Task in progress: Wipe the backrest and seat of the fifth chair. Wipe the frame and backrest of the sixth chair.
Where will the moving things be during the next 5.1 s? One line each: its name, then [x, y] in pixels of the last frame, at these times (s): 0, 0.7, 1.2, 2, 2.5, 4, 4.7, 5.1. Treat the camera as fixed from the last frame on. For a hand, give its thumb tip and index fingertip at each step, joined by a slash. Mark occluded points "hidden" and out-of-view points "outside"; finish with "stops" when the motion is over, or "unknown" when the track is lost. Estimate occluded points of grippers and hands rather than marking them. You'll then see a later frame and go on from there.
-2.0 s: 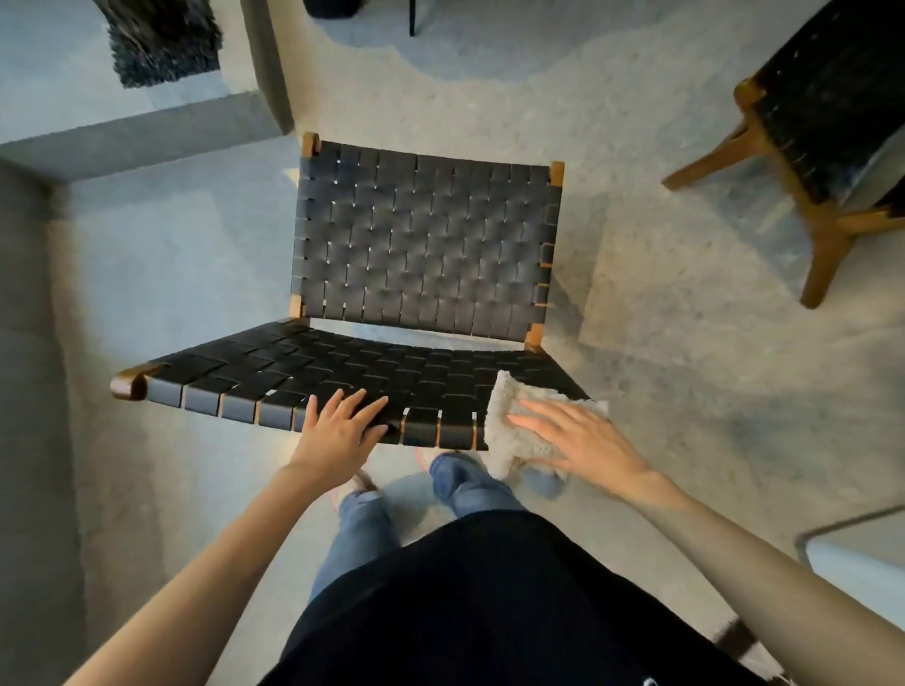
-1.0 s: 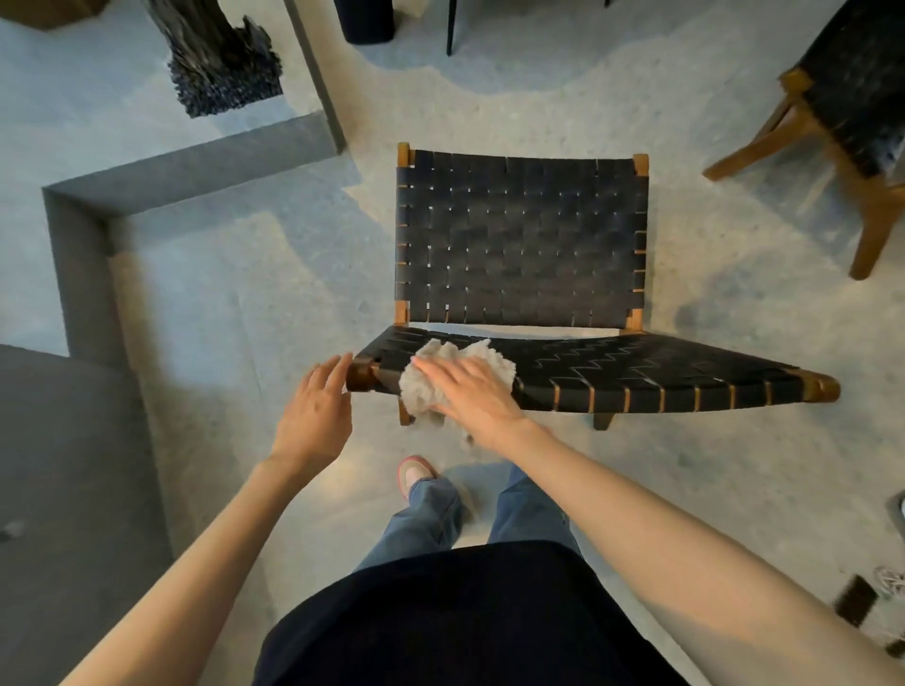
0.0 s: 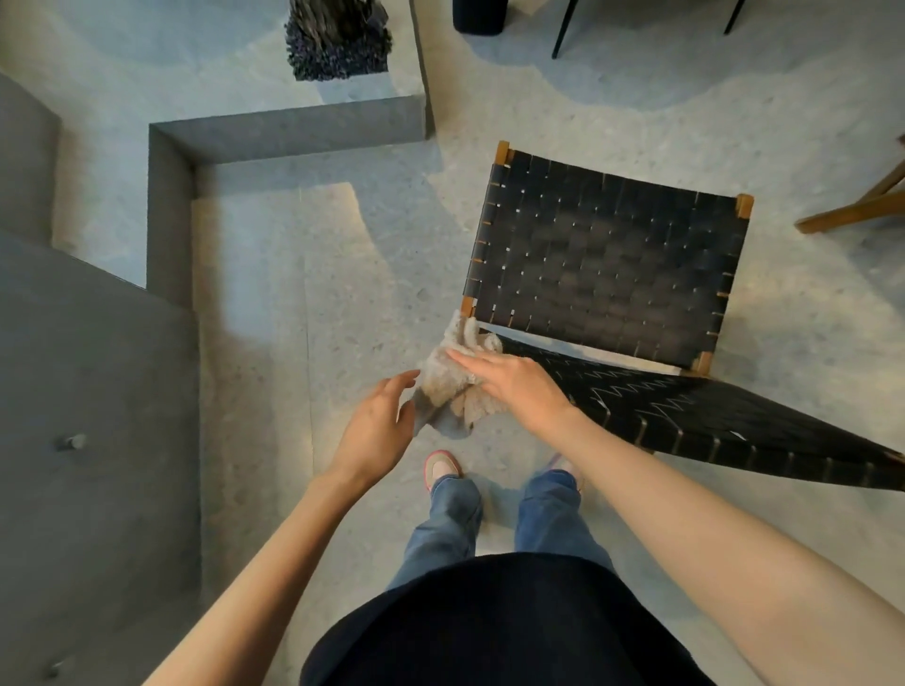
light gray cleaning cloth: [452, 379] [726, 463] outside outside outside [783, 429] [724, 400] [735, 408]
left hand: [411, 400]/[416, 371] [652, 450]/[666, 412] outside/[896, 521] outside outside [794, 437]/[789, 447] [729, 408]/[726, 419] [736, 413]/[720, 414]
right hand: [481, 381]/[448, 342] [756, 467]/[743, 427] outside outside outside [784, 417]/[792, 409] [722, 394]/[731, 396] [735, 403]/[739, 393]

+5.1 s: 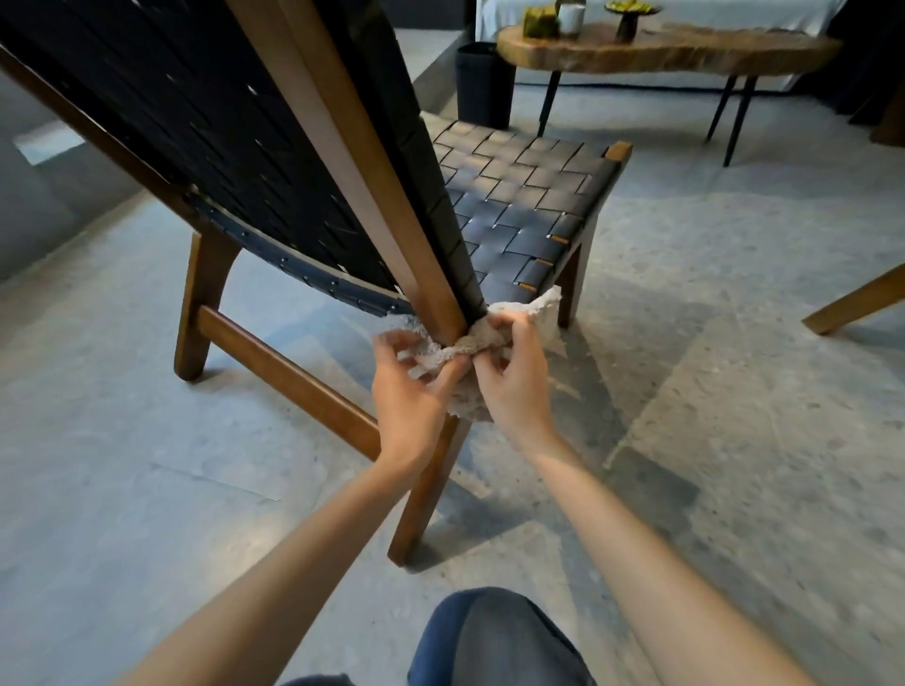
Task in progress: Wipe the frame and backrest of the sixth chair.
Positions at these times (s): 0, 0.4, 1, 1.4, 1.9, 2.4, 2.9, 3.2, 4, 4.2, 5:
light gray cleaning cloth: [470, 347] [485, 377] [440, 454] [415, 521] [420, 498] [470, 388] [419, 471] [406, 509] [369, 472] [354, 447] [315, 404]
left hand: [465, 351]/[420, 332] [474, 385]/[451, 363] [442, 464]/[435, 440] [412, 533]/[401, 508] [419, 512]/[413, 485] [457, 391]/[451, 360] [418, 487]/[420, 452] [400, 531]/[404, 497] [351, 426]/[348, 404] [338, 401]/[323, 396] [317, 373]/[306, 362]
right hand: [480, 345]/[484, 317] [489, 383]/[499, 359] [459, 445]/[457, 429] [436, 515]/[428, 512] [439, 499]/[444, 471] [481, 380]/[489, 351] [442, 484]/[426, 470] [428, 524]/[416, 516] [380, 437]/[414, 471] [357, 418]/[382, 444] [360, 398]/[359, 412]

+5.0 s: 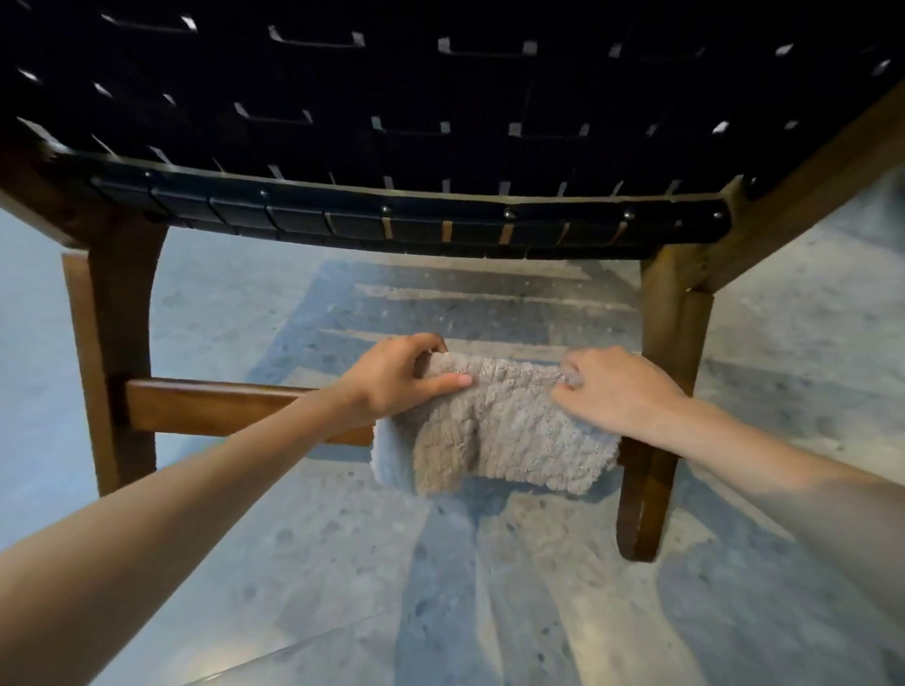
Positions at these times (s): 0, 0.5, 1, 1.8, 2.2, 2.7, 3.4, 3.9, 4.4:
light gray cleaning cloth: [492, 421] [516, 461] [520, 431] [521, 431] [377, 421] [214, 408] [423, 425] [544, 433] [667, 370]
left hand: [470, 379]/[436, 372] [468, 399]/[450, 413] [475, 378]/[470, 352] [509, 461]/[522, 390] [355, 445]/[350, 382] [212, 428]/[195, 375] [408, 447]/[402, 379] [551, 462]/[534, 389] [625, 317]/[608, 292]
right hand: [554, 381]/[585, 395] [610, 430]/[612, 441] [583, 399]/[581, 378] [562, 480]/[554, 385] [416, 466]/[403, 371] [243, 443]/[226, 355] [454, 474]/[441, 375] [579, 453]/[567, 396] [686, 385]/[720, 361]

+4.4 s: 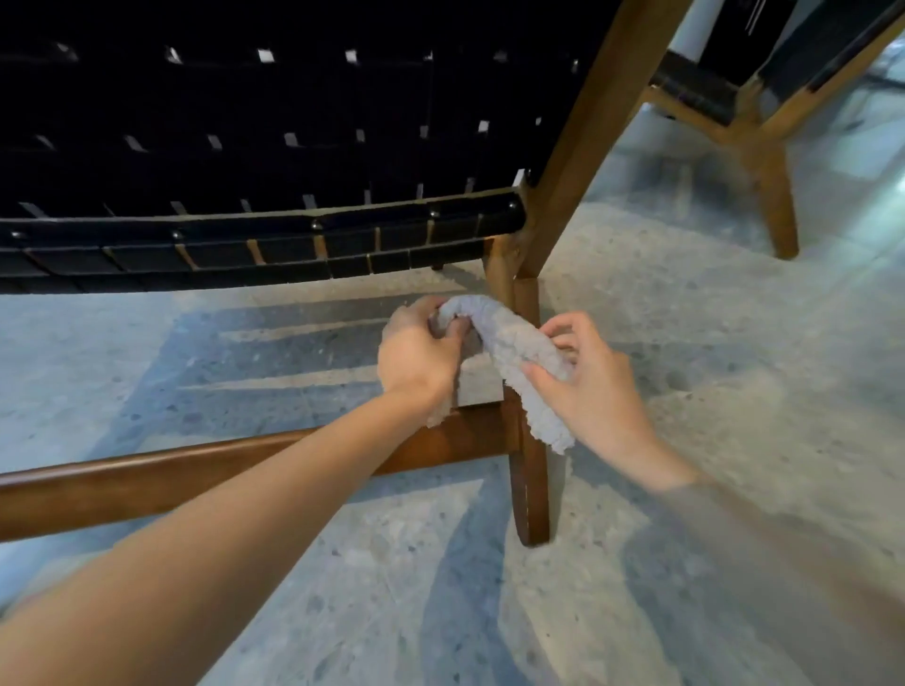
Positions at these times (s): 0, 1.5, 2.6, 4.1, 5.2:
light gray cleaning cloth: [505, 351] [529, 327] [540, 439] [528, 522] outside
left hand: [461, 310]/[445, 291] [514, 293]/[476, 254] [540, 442]/[524, 388] [520, 507]/[513, 493] outside
right hand: [520, 361]/[539, 332] [554, 338]/[560, 319] [567, 473]/[568, 456] [544, 502]/[547, 491] outside

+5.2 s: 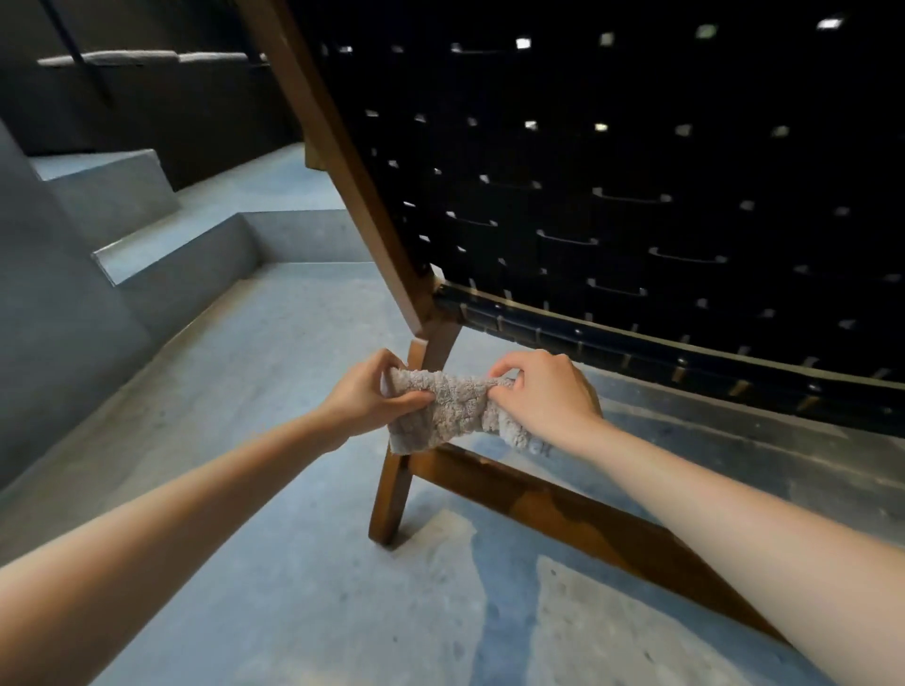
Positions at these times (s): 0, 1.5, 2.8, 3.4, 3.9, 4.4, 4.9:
light gray cleaning cloth: [455, 407] [432, 354] [394, 452] [383, 505] [387, 489] [390, 487] [384, 501]
left hand: [432, 393]/[409, 372] [423, 357]/[417, 331] [384, 467]/[383, 453] [371, 508]/[371, 483] [381, 483]/[386, 457] [380, 485]/[381, 451] [382, 479]/[369, 466]
right hand: [488, 381]/[486, 371] [435, 367]/[451, 342] [406, 458]/[400, 441] [395, 511]/[396, 500] [387, 500]/[407, 469] [386, 498]/[398, 483] [380, 498]/[401, 493]

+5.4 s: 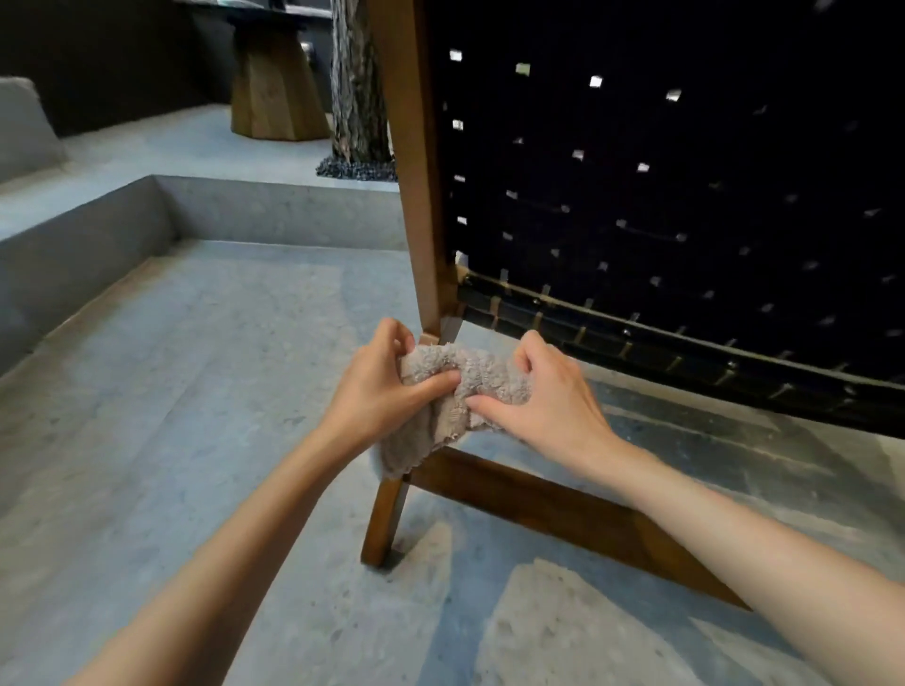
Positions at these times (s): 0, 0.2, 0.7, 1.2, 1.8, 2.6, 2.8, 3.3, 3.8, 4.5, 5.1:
light gray cleaning cloth: [450, 396] [487, 365] [615, 405] [851, 473] [832, 471] [884, 562] outside outside outside outside outside
left hand: [464, 373]/[424, 351] [506, 351]/[461, 355] [652, 379]/[638, 357] [742, 458]/[787, 431] [832, 401]/[782, 411] [871, 507]/[876, 499] [809, 448]/[814, 460] [892, 486]/[827, 438] outside outside outside
right hand: [463, 400]/[517, 378] [506, 352]/[572, 311] [648, 358]/[677, 361] [853, 386]/[855, 403] [892, 424]/[869, 441] outside outside outside outside outside outside

